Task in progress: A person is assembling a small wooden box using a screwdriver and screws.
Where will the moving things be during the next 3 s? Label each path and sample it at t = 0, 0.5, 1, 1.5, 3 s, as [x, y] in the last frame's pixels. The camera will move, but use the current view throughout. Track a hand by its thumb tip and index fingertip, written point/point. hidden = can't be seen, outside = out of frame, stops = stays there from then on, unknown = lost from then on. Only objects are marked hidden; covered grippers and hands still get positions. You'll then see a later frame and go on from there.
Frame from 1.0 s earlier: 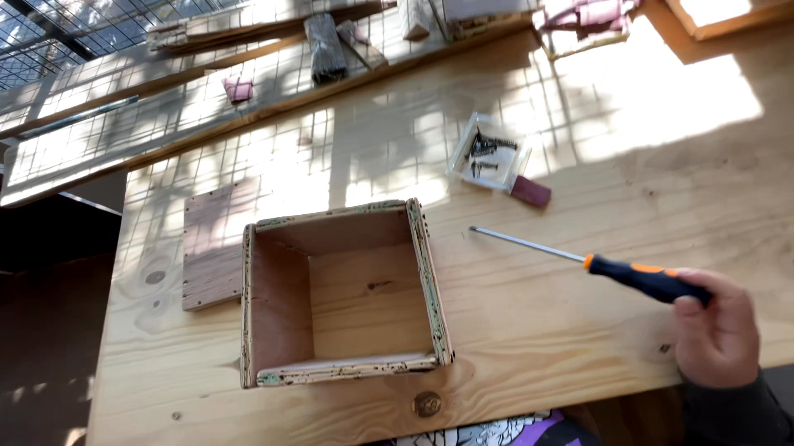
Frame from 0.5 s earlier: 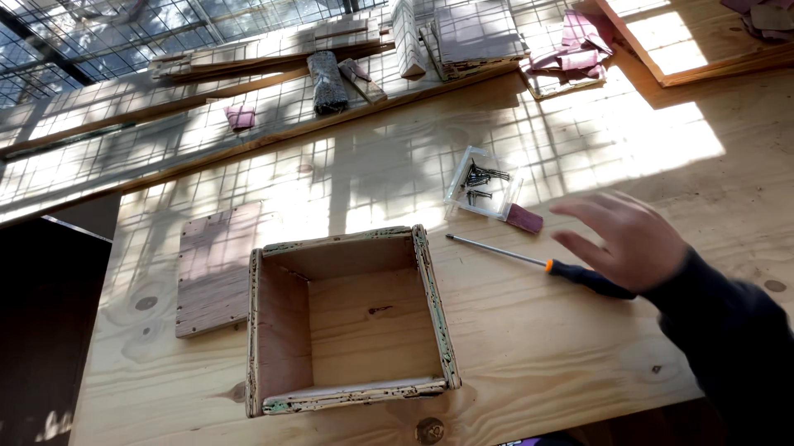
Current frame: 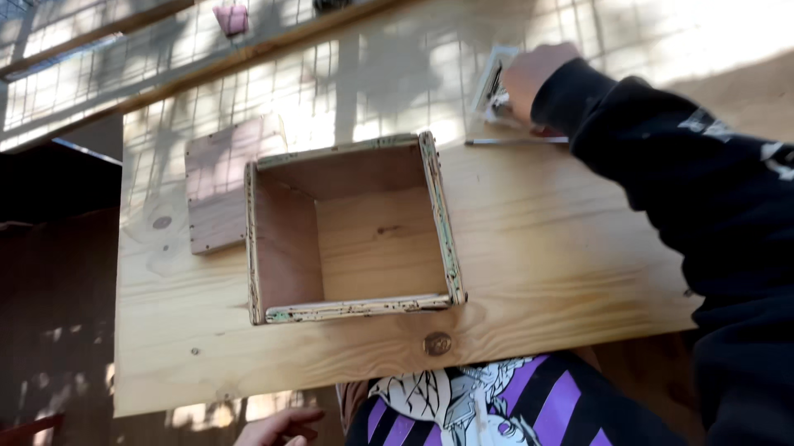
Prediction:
screwdriver with black and orange handle: [558, 140] [558, 140] [558, 140] [558, 140] [611, 240]
small dark screw: hidden [526, 263] [507, 277] [481, 282] [473, 280]
left hand: [300, 438]/[313, 419] [309, 423]/[311, 383] [414, 319]/[398, 289] [407, 313]/[393, 291] [400, 315]/[388, 297]
right hand: [515, 111]/[527, 106] [512, 249]/[516, 254] [496, 287]/[500, 296] [478, 295]/[482, 293] [671, 260]/[664, 245]

